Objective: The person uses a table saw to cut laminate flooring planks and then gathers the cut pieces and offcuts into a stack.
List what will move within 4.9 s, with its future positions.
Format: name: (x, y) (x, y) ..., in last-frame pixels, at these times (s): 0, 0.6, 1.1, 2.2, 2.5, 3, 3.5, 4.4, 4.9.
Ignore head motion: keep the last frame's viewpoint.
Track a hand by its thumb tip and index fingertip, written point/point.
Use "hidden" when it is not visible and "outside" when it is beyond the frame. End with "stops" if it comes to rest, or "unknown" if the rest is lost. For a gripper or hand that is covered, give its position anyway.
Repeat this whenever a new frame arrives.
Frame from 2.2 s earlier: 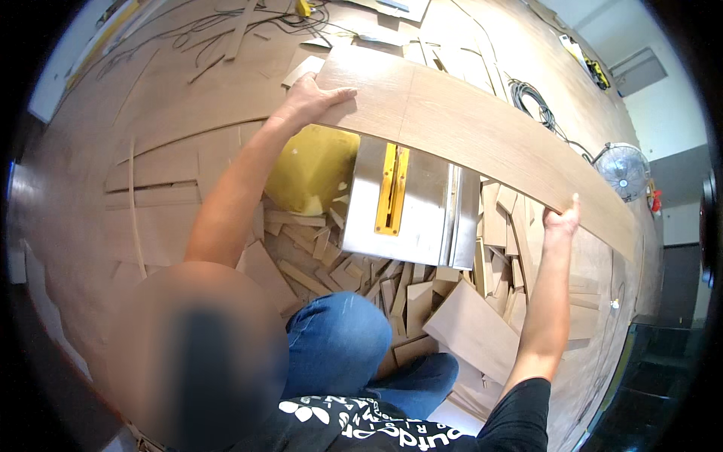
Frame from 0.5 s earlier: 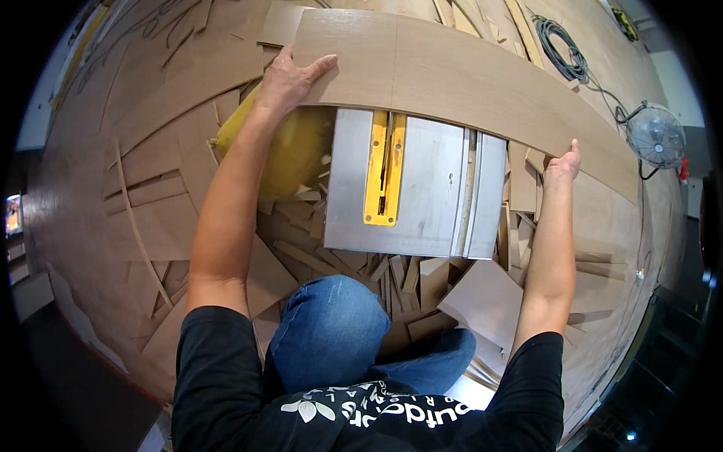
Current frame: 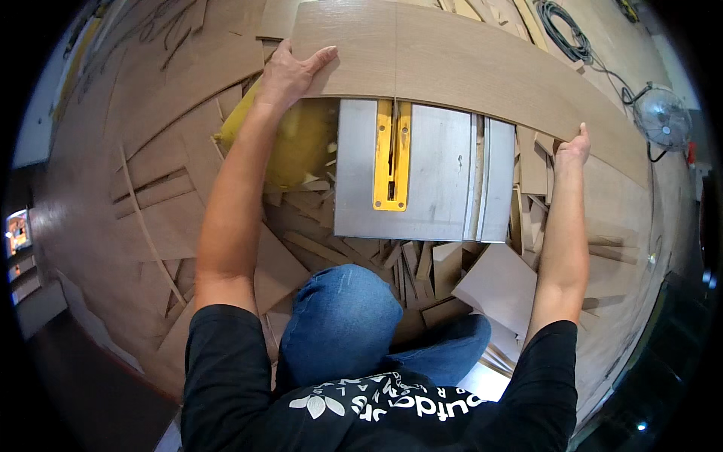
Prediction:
long light-oak laminate plank: (483, 70) (486, 73) (485, 80) (488, 103) (491, 109) (493, 120) (492, 128) (495, 145) (493, 150)
left hand: (337, 52)/(304, 50) (335, 56)/(304, 55) (335, 64)/(305, 59) (332, 88)/(301, 81) (332, 98)/(300, 89) (330, 109)/(299, 99) (331, 119)/(299, 108) (328, 138)/(297, 126) (328, 147)/(298, 134)
right hand: (583, 123)/(574, 119) (583, 125)/(575, 123) (584, 131)/(575, 128) (583, 149)/(573, 144) (582, 154)/(572, 150) (581, 162)/(572, 157) (582, 170)/(572, 164) (580, 179)/(572, 173) (579, 184)/(570, 178)

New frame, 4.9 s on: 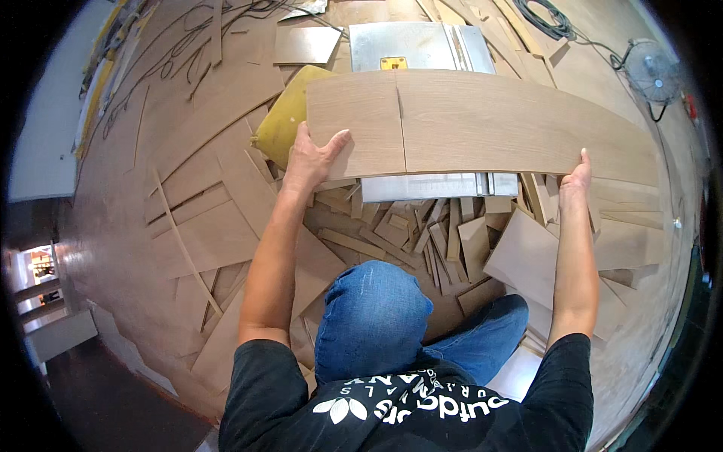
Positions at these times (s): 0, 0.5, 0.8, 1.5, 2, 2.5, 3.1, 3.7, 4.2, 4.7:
long light-oak laminate plank: (491, 123) (492, 130) (491, 132) (558, 74) (585, 141) (542, 146) (530, 145) (521, 143) stops
short square laminate offcut: hidden hidden hidden (296, 91) (312, 155) (303, 215) (319, 210) stops
left hand: (349, 133)/(322, 131) (348, 141)/(322, 136) (349, 143)/(321, 139) (281, 104)/(271, 108) (288, 177)/(289, 170) (285, 231)/(281, 233) (316, 201)/(314, 204) (413, 188)/(425, 206) (414, 189)/(424, 213) (415, 190)/(426, 216)
right hand: (583, 147)/(575, 145) (586, 152)/(578, 152) (586, 154)/(577, 152) (610, 130)/(600, 128) (630, 194)/(620, 185) (603, 193)/(592, 187) (597, 180)/(586, 177) (595, 175)/(583, 171) stops

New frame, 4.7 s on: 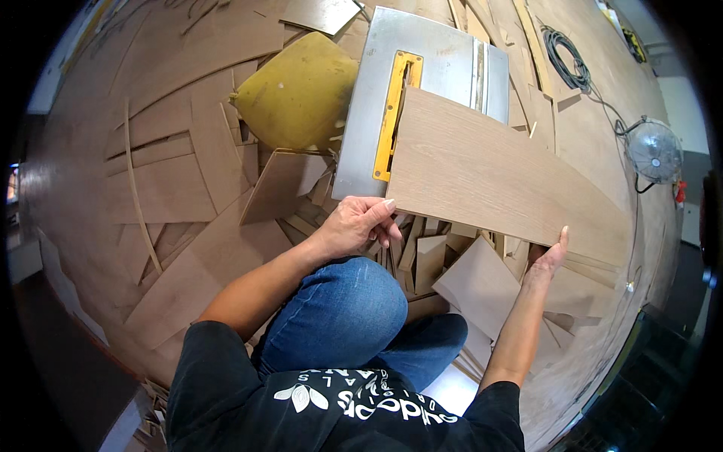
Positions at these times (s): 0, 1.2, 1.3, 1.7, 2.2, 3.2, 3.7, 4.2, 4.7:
long light-oak laminate plank: (508, 181) (508, 179) (508, 180) (505, 183) (513, 190) (497, 307) (496, 292) (502, 303) (502, 303)
short square laminate offcut: (284, 186) (284, 186) (284, 186) (284, 186) (284, 186) (284, 186) (284, 186) (284, 186) (328, 131)
left hand: (392, 199)/(396, 226) (392, 203)/(400, 223) (392, 204)/(399, 224) (392, 207)/(396, 229) (388, 214)/(392, 234) (309, 237)/(315, 253) (225, 221)/(212, 211) (277, 199)/(277, 185) (280, 182)/(286, 120)
right hand: (568, 227)/(557, 218) (567, 224)/(557, 216) (567, 225)/(557, 217) (565, 228)/(554, 219) (566, 232)/(558, 224) (509, 338)/(506, 335) (509, 323)/(497, 324) (499, 329)/(491, 330) (407, 378)/(429, 339)

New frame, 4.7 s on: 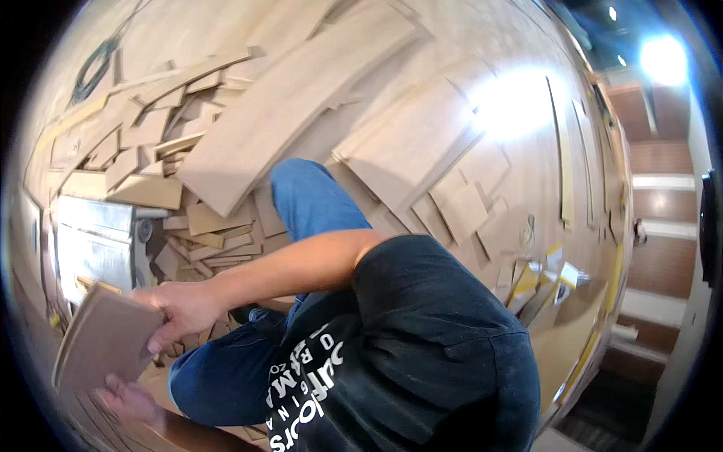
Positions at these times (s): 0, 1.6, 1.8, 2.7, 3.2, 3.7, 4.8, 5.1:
long oak laminate plank with darker grain: hidden (275, 385) (281, 413) outside (147, 379) (61, 238) (79, 197) (79, 198)
left hand: (107, 379)/(96, 369) (307, 402)/(308, 396) (315, 412)/(311, 406) outside outside/(166, 449) (72, 346)/(76, 351) (81, 293)/(84, 315) (82, 292)/(87, 318)
right hand: (163, 338)/(145, 311) (213, 312)/(207, 299) (214, 345)/(211, 334) (93, 306)/(90, 304) (154, 79)/(159, 59) (146, 19)/(144, 28) (136, 54)/(138, 59) (137, 53)/(138, 59)

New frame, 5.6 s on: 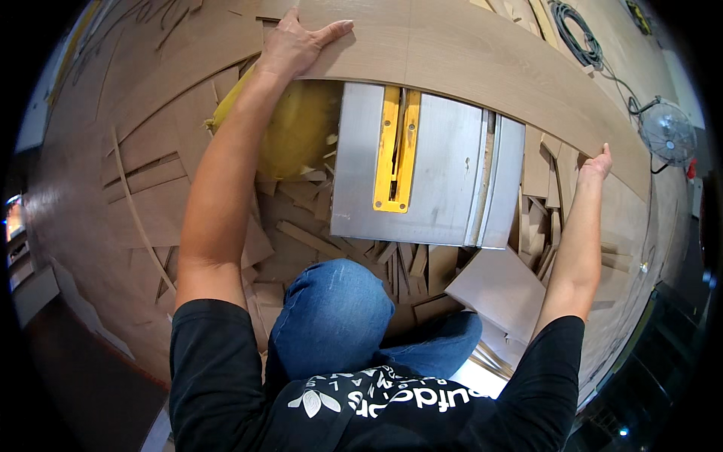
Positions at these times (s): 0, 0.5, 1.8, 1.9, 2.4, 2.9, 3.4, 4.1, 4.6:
long oak laminate plank with darker grain: (499, 63) (496, 67) (497, 78) (497, 78) (496, 85) (498, 93) (499, 104) (501, 113) (501, 121)
left hand: (355, 31)/(294, 11) (352, 31)/(293, 8) (348, 46)/(292, 33) (349, 48)/(296, 33) (347, 56)/(299, 39) (346, 64)/(303, 48) (343, 77)/(297, 54) (341, 92)/(297, 67) (343, 104)/(293, 72)
right hand: (605, 143)/(598, 137) (605, 145)/(598, 140) (605, 153)/(597, 148) (605, 154)/(598, 149) (604, 159)/(597, 154) (603, 164)/(596, 158) (602, 170)/(595, 165) (603, 177)/(594, 170) (599, 179)/(589, 176)

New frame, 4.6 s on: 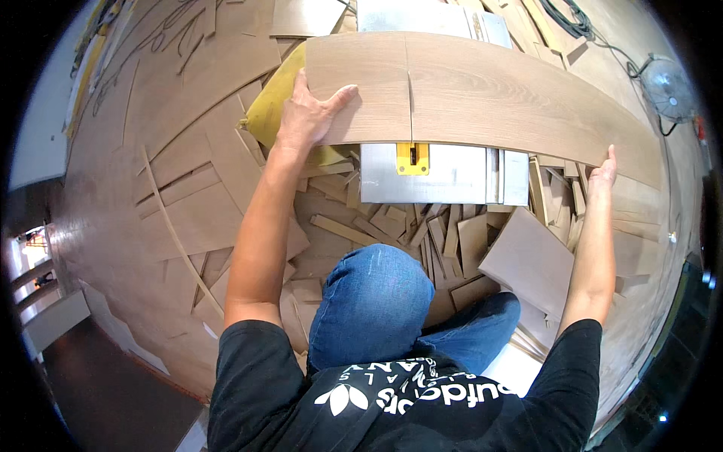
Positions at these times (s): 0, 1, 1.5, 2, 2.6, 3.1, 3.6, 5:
long oak laminate plank with darker grain: (503, 97) (504, 111) (505, 112) (504, 115) (504, 120) (506, 126) (506, 131) (558, 288)
left hand: (360, 92)/(314, 74) (357, 108)/(304, 85) (357, 109)/(310, 88) (357, 114)/(301, 90) (357, 122)/(308, 98) (357, 128)/(316, 110) (357, 133)/(313, 111) (222, 207)/(227, 181)
right hand: (609, 143)/(599, 143) (614, 155)/(605, 152) (614, 156)/(604, 152) (614, 158)/(605, 155) (614, 162)/(604, 158) (614, 167)/(605, 164) (615, 170)/(607, 166) (589, 321)/(585, 318)

